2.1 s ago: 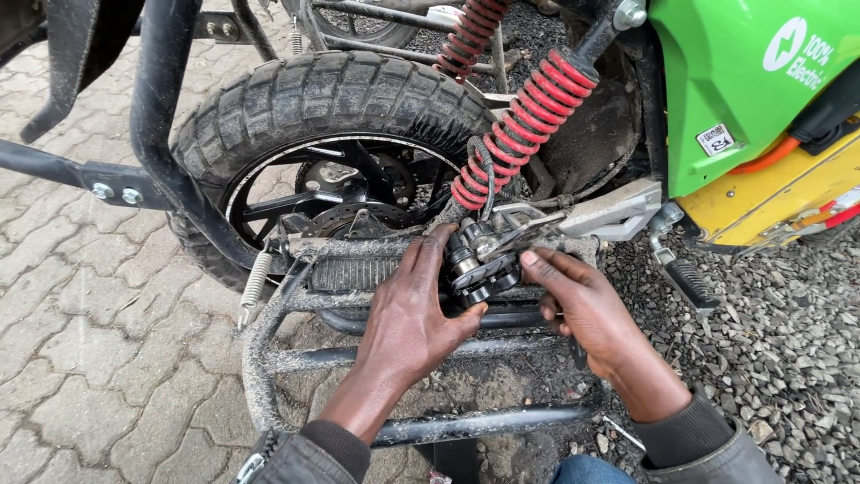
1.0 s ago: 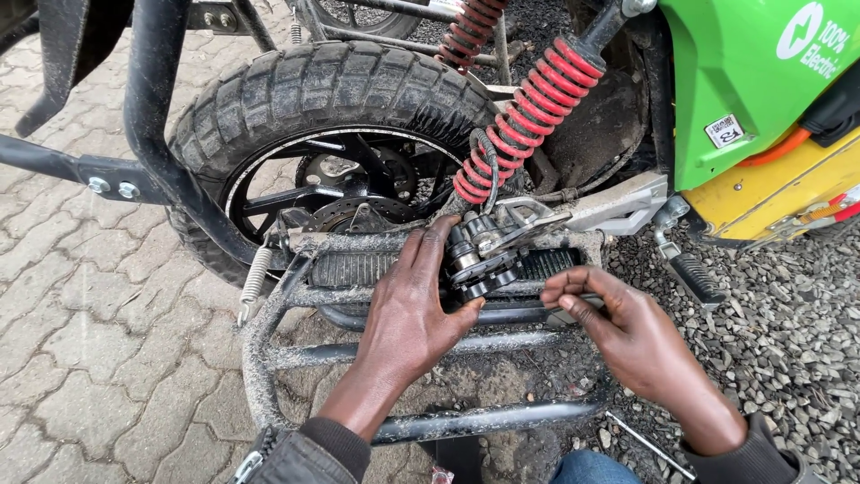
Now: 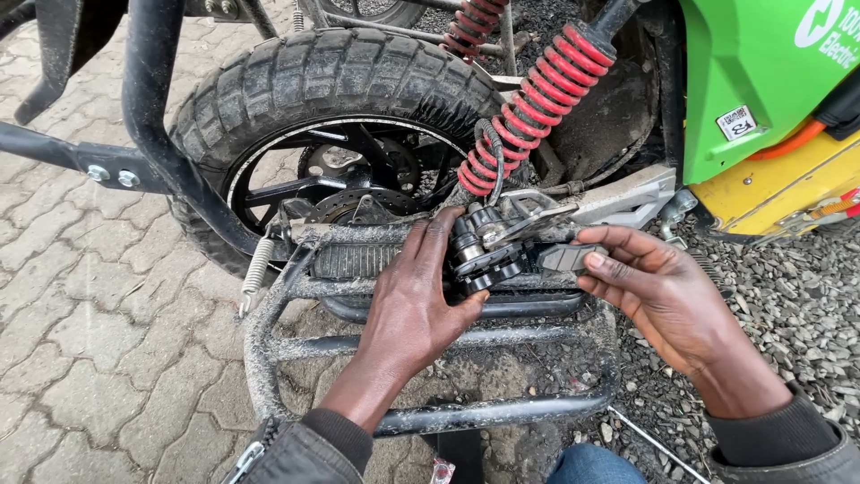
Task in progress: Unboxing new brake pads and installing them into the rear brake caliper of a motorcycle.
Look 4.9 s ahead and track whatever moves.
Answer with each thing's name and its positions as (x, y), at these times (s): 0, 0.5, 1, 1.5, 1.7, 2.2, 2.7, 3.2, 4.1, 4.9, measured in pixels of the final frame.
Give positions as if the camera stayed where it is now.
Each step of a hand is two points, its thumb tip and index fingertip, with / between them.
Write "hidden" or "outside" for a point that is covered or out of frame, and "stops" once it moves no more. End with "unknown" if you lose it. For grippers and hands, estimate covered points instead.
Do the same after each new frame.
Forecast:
dark grey brake pad: (570, 258) (519, 249) (497, 258) (602, 255) (612, 251) (551, 256) (514, 248) (501, 256) (482, 262) (484, 258)
right hand: (593, 267)/(580, 236) (541, 255)/(537, 232) (528, 258)/(522, 239) (635, 270)/(602, 232) (646, 266)/(620, 233) (555, 284)/(542, 231) (541, 248)/(502, 217) (534, 250)/(512, 244) (547, 243)/(499, 246) (527, 249)/(506, 247)

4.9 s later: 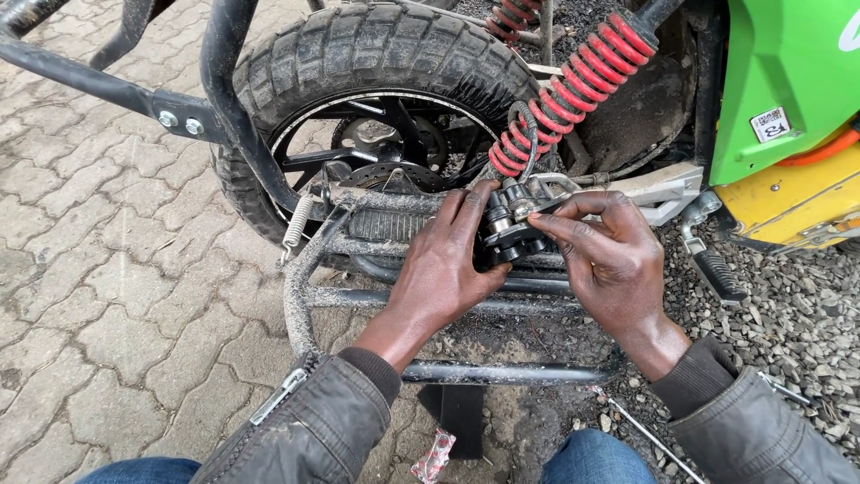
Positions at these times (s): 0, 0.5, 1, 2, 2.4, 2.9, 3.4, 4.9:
dark grey brake pad: (516, 230) (516, 231) (516, 230) (515, 233) (516, 233) (516, 232) (523, 232) (540, 221)
left hand: (503, 267)/(495, 179) (505, 268)/(495, 179) (505, 268)/(495, 179) (504, 267)/(495, 179) (505, 269)/(496, 180) (505, 267)/(497, 180) (507, 271)/(499, 181) (536, 241)/(505, 187)
right hand: (557, 224)/(538, 220) (548, 226)/(532, 226) (549, 228)/(532, 227) (548, 227)/(533, 233) (548, 231)/(532, 237) (545, 225)/(531, 230) (545, 224)/(551, 220) (556, 217)/(563, 176)

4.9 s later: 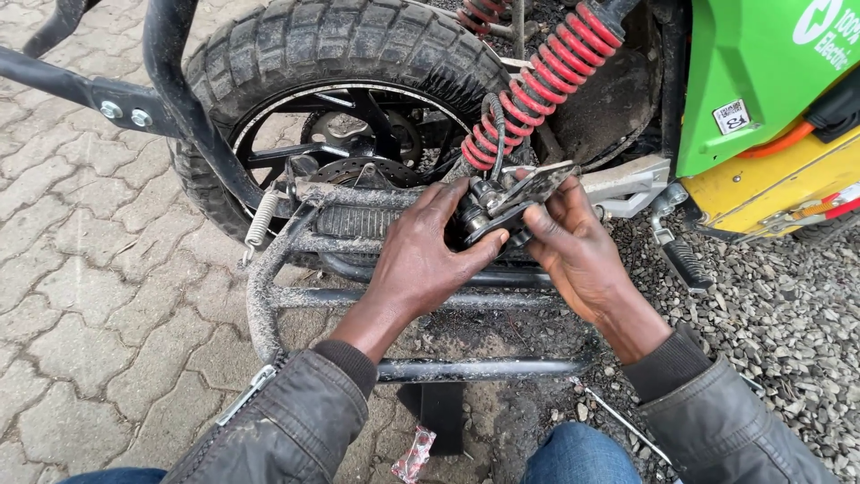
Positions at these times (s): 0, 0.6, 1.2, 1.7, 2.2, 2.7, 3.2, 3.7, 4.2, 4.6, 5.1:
black brake caliper with metal bracket: (501, 204) (504, 205) (501, 207) (500, 211) (497, 211) (490, 204) (478, 206) (498, 215) (500, 210) (500, 208) (489, 217)
dark grey brake pad: (511, 212) (516, 208) (513, 224) (590, 239) (554, 240) (539, 230) (523, 220) (628, 245) outside (440, 424) (448, 404)
dark grey brake pad: hidden hidden hidden (492, 229) (487, 231) (472, 238) (482, 227) (610, 213) outside hidden hidden
left hand: (506, 233)/(475, 178) (505, 232)/(471, 178) (511, 257)/(474, 179) (500, 262)/(475, 178) (496, 261)/(477, 178) (490, 258)/(476, 180) (494, 263)/(474, 181) (501, 259)/(475, 178) (506, 264)/(472, 178) (505, 260)/(475, 176) (509, 260)/(444, 195)
right hand: (526, 208)/(533, 167) (531, 195)/(539, 163) (530, 225)/(544, 202) (592, 204)/(576, 192) (519, 227)/(522, 211) (490, 235)/(480, 227) (486, 232)/(484, 216) (615, 189)/(595, 167) outside (439, 436)/(436, 410) (438, 414)/(445, 390)

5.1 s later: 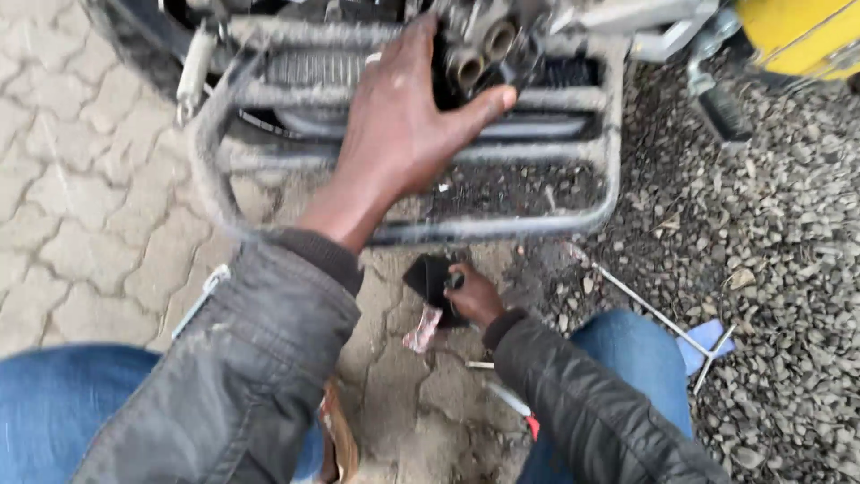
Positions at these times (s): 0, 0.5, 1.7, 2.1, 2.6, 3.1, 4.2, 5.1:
black brake caliper with metal bracket: (489, 47) (399, 19) (399, 19) (399, 19) (399, 19) (399, 19) outside (462, 38)
dark grey brake pad: (454, 281) hidden (457, 302) stops
red-handled screwdriver: (482, 366) (482, 366) (482, 366) (526, 377) (522, 351) (511, 265) outside (483, 159)
left hand: (513, 89)/(428, 10) (515, 324)/(519, 314) (479, 347)/(481, 348) (467, 376)/(473, 373) (520, 310)/(498, 311) (502, 156)/(476, 184) (427, 47)/outside (427, 100)/outside
right hand: (445, 291)/(451, 269) (501, 297)/(473, 278) (538, 268)/(535, 265) (541, 315)/(516, 302) (498, 342)/(494, 348) (500, 330)/(485, 305) outside (505, 231)/(496, 200)

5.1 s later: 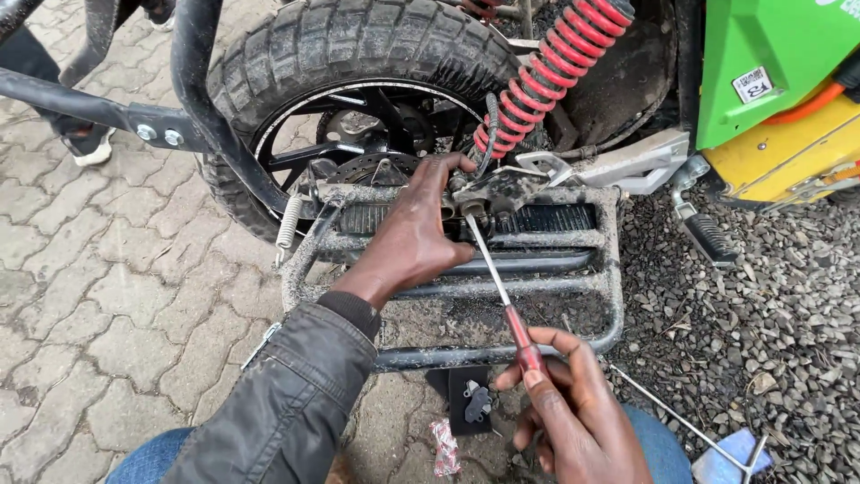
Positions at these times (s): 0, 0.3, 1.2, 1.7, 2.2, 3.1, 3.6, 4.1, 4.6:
black brake caliper with metal bracket: (486, 202) (494, 203) (498, 206) (502, 200) (500, 198) (506, 203) stops
red-handled screwdriver: (512, 315) (510, 297) (511, 300) (512, 292) (515, 293) (510, 294) (507, 291) (509, 289) (502, 295)
left hand: (463, 257)/(473, 173) (485, 261)/(477, 185) (500, 264)/(486, 188) (502, 257)/(486, 176) (507, 256)/(489, 174) (510, 258)/(489, 171) (506, 258)/(486, 170) (505, 255)/(481, 164) (494, 147)/(484, 157)
right hand: (531, 366)/(520, 334) (538, 377)/(533, 314) (529, 358)/(523, 304) (529, 348)/(522, 294) (536, 349)/(525, 297) (529, 351)/(520, 301) (525, 344)/(517, 297) (530, 340)/(517, 296) (513, 348)/(508, 301)

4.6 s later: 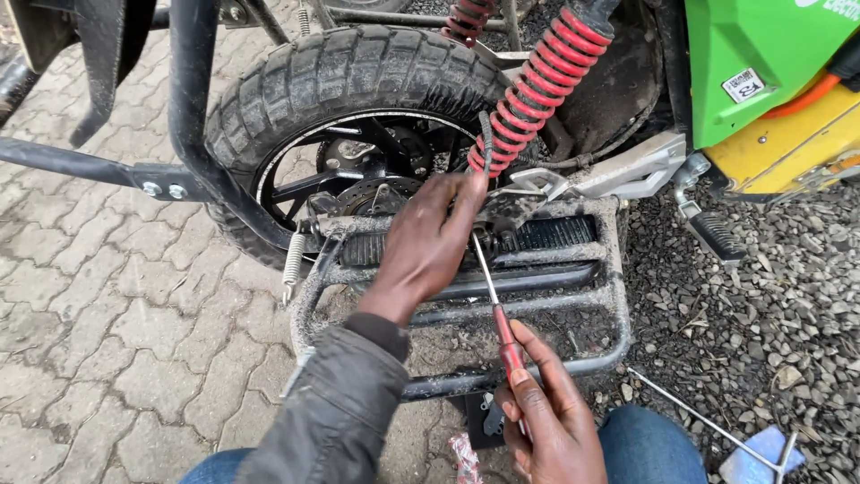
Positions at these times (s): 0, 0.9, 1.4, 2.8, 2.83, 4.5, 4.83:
black brake caliper with metal bracket: (503, 216) (483, 229) (499, 211) (431, 205) stops
red-handled screwdriver: (501, 319) (509, 326) (520, 328) (648, 433) (646, 432) (596, 442) (596, 442)
metal T-handle socket wrench: (703, 419) (703, 419) (703, 419) (703, 419) (703, 419) (618, 401) (673, 416)
left hand: (477, 181)/(474, 182) (497, 194)/(482, 176) (527, 204)/(483, 171) (612, 478)/(606, 466) (606, 473)/(598, 459) (544, 375)/(564, 386) (571, 378)/(576, 384)
right hand: (515, 371)/(509, 322) (524, 376)/(514, 325) (522, 372)/(508, 321) (650, 456)/(635, 443) (649, 453)/(636, 443) (638, 419)/(630, 396) (756, 448)/(717, 420)

